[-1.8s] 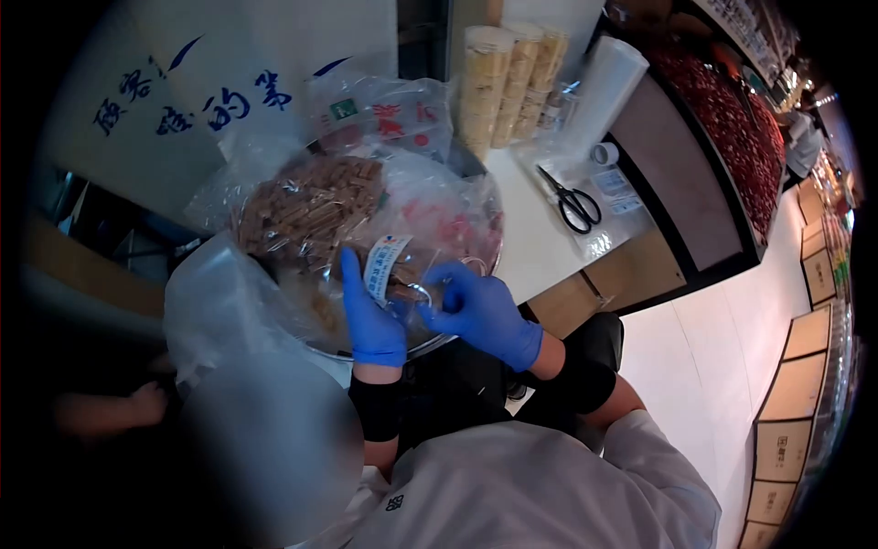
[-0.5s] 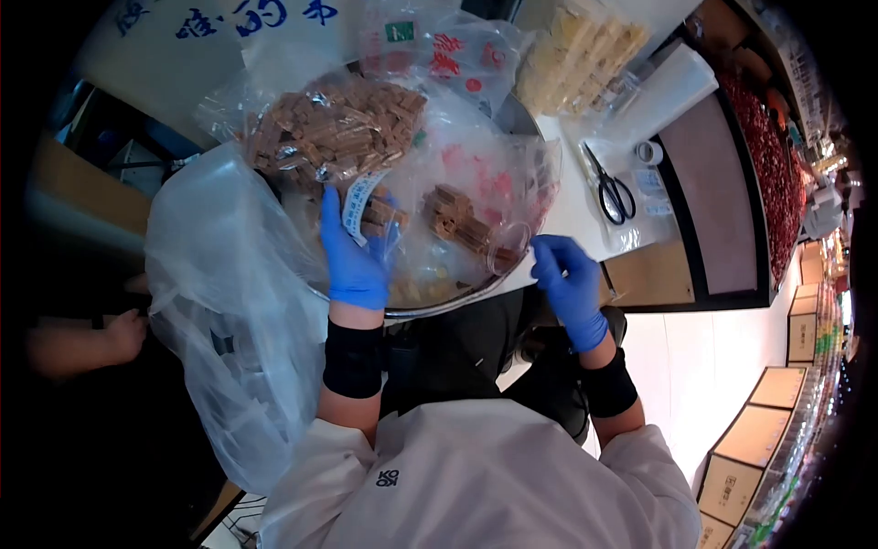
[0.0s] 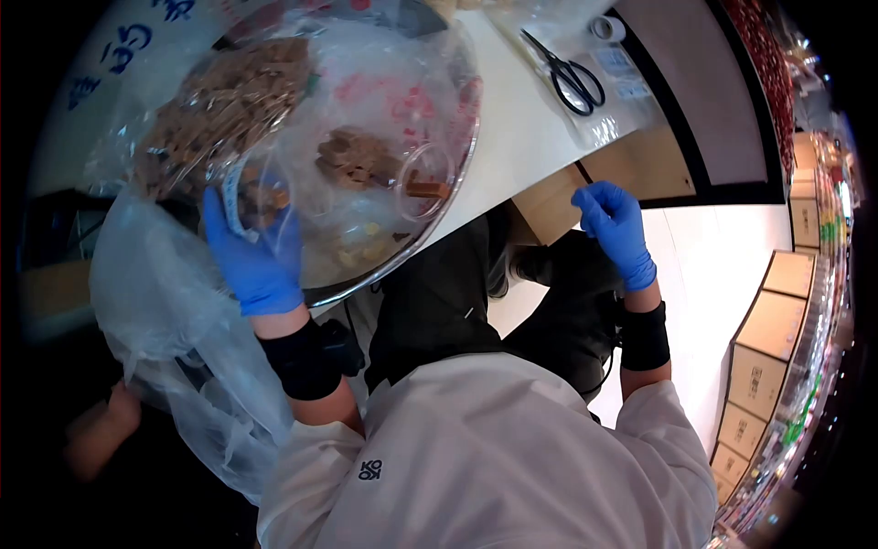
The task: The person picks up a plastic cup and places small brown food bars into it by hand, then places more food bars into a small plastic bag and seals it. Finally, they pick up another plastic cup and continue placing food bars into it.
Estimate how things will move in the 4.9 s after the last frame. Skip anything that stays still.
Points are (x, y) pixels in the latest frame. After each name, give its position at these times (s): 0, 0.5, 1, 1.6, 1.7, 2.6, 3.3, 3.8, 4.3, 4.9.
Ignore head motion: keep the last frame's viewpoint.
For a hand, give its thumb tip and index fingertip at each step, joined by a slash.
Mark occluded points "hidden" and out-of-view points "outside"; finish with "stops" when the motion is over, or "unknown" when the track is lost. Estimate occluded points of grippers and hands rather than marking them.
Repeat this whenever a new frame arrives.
small clear bag with white and blue label: (257, 192) (239, 209) (176, 251) (248, 196) (249, 194) (246, 197) (249, 196) (248, 194) (268, 184) (289, 179)
clear plastic cup: (384, 167) (384, 167) (384, 167) (384, 167) (384, 167) (377, 170) (383, 176) (373, 179) (358, 191) (358, 191)
left hand: (220, 190)/(231, 172) (256, 191)/(248, 163) (193, 240)/(175, 216) (252, 179)/(233, 164) (195, 193)/(218, 161) (206, 186)/(224, 167) (208, 186)/(228, 169) (203, 185)/(230, 167) (191, 178)/(241, 138) (210, 184)/(275, 132)
right hand: (580, 194)/(576, 197) (529, 255)/(528, 253) (509, 266)/(510, 265) (533, 281)/(529, 280) (536, 271)/(529, 265) (433, 208)/(431, 174) (416, 212)/(411, 188) (438, 216)/(397, 189) (411, 226)/(398, 197) (399, 212)/(381, 174)

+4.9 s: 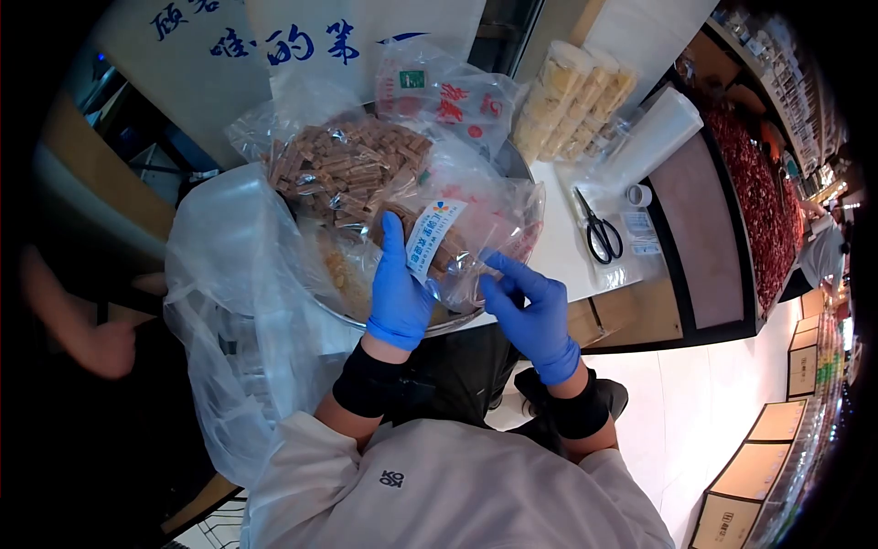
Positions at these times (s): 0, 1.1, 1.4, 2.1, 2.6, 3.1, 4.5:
small clear bag with white and blue label: (434, 237) (383, 225) (383, 227) (388, 225) (393, 225) (439, 237) (460, 236)
left hand: (383, 212)/(428, 206) (345, 210)/(373, 199) (347, 210)/(369, 198) (347, 208)/(384, 203) (348, 208)/(390, 203) (390, 211)/(441, 213) (408, 223)/(438, 210)
right hand: (488, 281)/(487, 257) (523, 273)/(522, 260) (502, 298)/(498, 280) (489, 319)/(470, 278) (496, 296)/(488, 275) (474, 279)/(472, 243) (472, 284)/(496, 230)

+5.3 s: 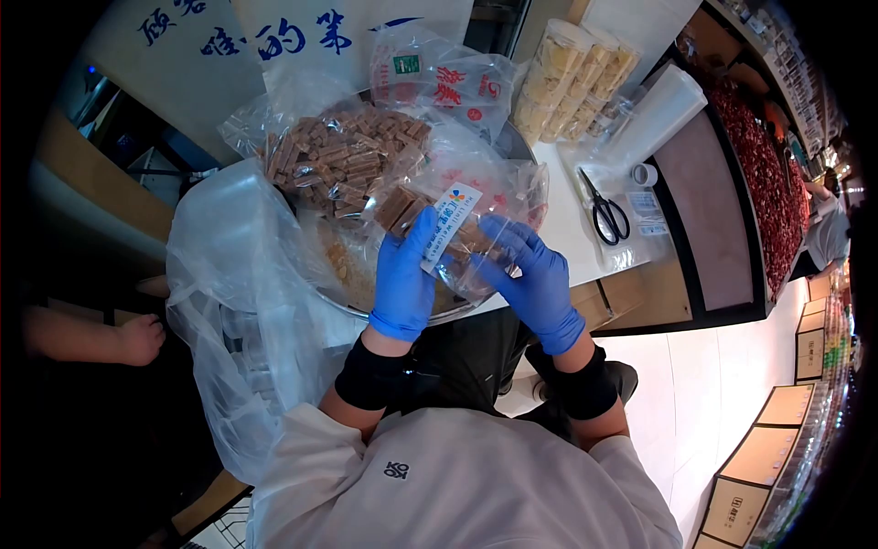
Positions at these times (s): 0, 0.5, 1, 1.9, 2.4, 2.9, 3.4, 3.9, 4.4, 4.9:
small clear bag with white and blue label: (446, 226) (422, 220) (373, 205) (376, 206) (377, 207) (378, 207) (380, 206) (423, 223) (447, 236) (442, 241)
brown food bars: (476, 240) (501, 246) (477, 264) hidden hidden hidden hidden hidden hidden hidden
left hand: (423, 209)/(432, 197) (398, 192)/(423, 186) (343, 199)/(361, 190) (349, 196)/(369, 185) (350, 196)/(369, 189) (352, 196)/(372, 189) (352, 196)/(373, 185) (396, 207)/(421, 194) (426, 231)/(421, 200) (419, 217)/(428, 205)
right hand: (481, 261)/(487, 220) (508, 254)/(511, 224) (494, 277)/(490, 255) (490, 267)/(487, 251) (481, 272)/(478, 248) (482, 276)/(477, 260) (478, 269)/(468, 257) (481, 276)/(478, 256) (464, 292)/(470, 242) (472, 275)/(470, 243)

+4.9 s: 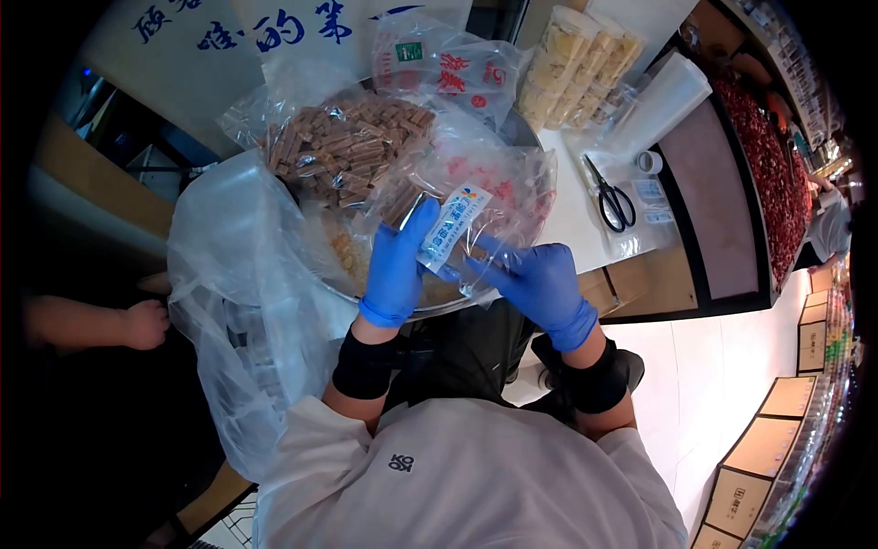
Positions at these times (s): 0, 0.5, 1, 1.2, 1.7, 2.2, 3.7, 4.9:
small clear bag with white and blue label: (451, 228) (426, 202) (381, 197) (381, 197) (382, 199) (384, 200) (386, 201) (400, 198)
clear plastic cup: hidden (472, 238) (472, 238) (472, 230) (469, 230) (471, 229) (473, 224) (484, 224)
brown food bar: (476, 254) (511, 236) (512, 246) (510, 243) (512, 246) (511, 245) hidden hidden
left hand: (428, 204)/(436, 191) (398, 179)/(431, 180) (353, 191)/(368, 178) (355, 190)/(370, 177) (358, 190)/(372, 178) (360, 190)/(374, 179) (364, 189)/(376, 181) (373, 186)/(395, 177)
right hand: (482, 263)/(480, 230) (521, 253)/(527, 231) (514, 252)/(521, 237) (507, 242)/(510, 227) (504, 249)/(511, 234) (507, 250)/(514, 231) (514, 250)/(504, 217) (521, 243)/(497, 215)

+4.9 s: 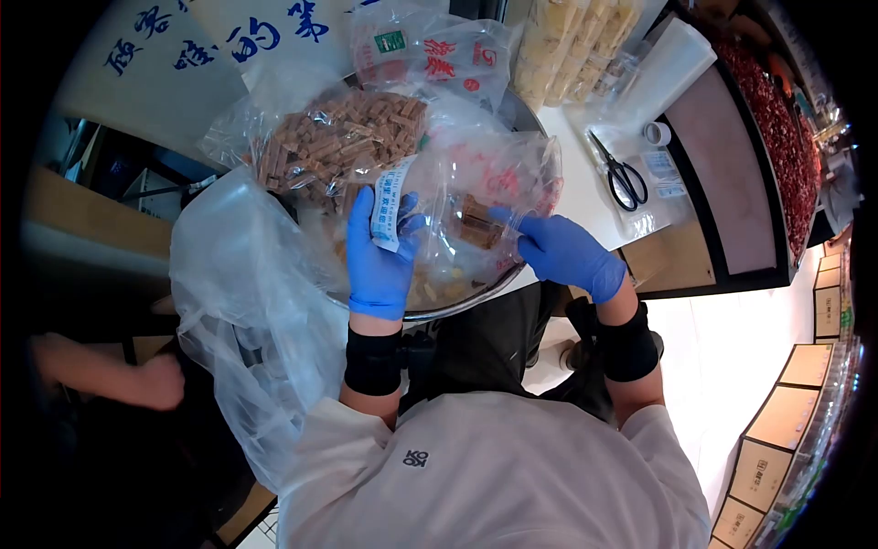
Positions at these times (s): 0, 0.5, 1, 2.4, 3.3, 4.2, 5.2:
small clear bag with white and blue label: (395, 203) (449, 214) (443, 210) (430, 237) (411, 227) (404, 223) (381, 219)
bunch of brown food bars: hidden hidden hidden hidden (458, 245) (472, 253) (532, 234)
left hand: (364, 194)/(387, 182) (410, 197)/(449, 189) (399, 197)/(431, 183) (344, 221)/(366, 167) (394, 205)/(407, 169) (378, 202)/(394, 186) (358, 204)/(374, 188)
right hand: (529, 237)/(501, 209) (524, 265)/(515, 248) (528, 256)/(529, 238) (466, 286)/(473, 222) (452, 260)/(450, 214) (466, 269)/(467, 223) (533, 245)/(533, 220)

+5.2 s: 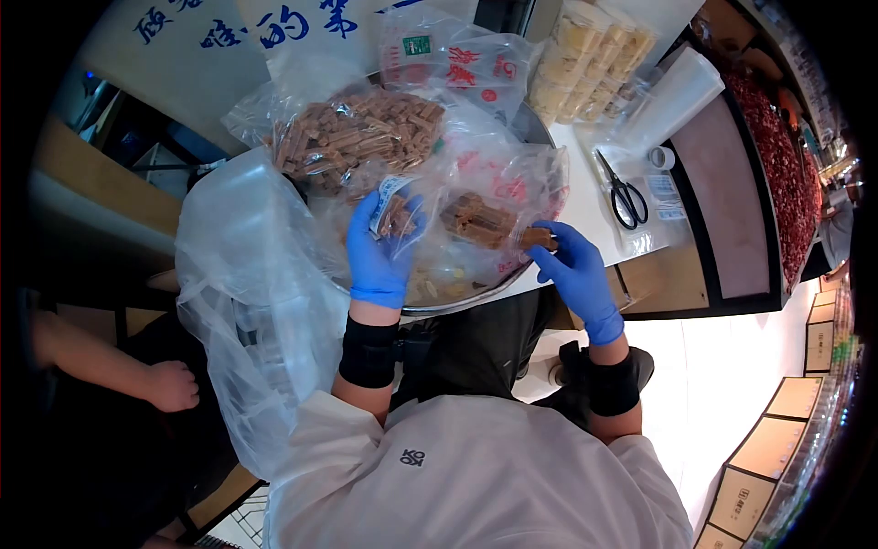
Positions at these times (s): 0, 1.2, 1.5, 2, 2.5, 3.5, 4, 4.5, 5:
small clear bag with white and blue label: (395, 210) (396, 208) (396, 209) (395, 209) (396, 208) (417, 209) (448, 219) stops
bunch of brown food bars: (536, 239) (530, 228) (514, 230) (526, 227) hidden hidden hidden hidden hidden
left hand: (374, 194)/(391, 180) (375, 195)/(392, 182) (374, 195)/(393, 181) (375, 195)/(393, 181) (370, 192)/(392, 180) (378, 190)/(408, 171) (425, 202)/(445, 186) (398, 202)/(436, 185) (391, 202)/(430, 178)
right hand: (536, 248)/(538, 226) (534, 233)/(533, 215) (519, 243)/(518, 224) (526, 236)/(531, 217) (529, 226)/(535, 216) (501, 268)/(487, 245) (472, 267)/(482, 203) (472, 258)/(478, 214) (476, 261)/(474, 218)

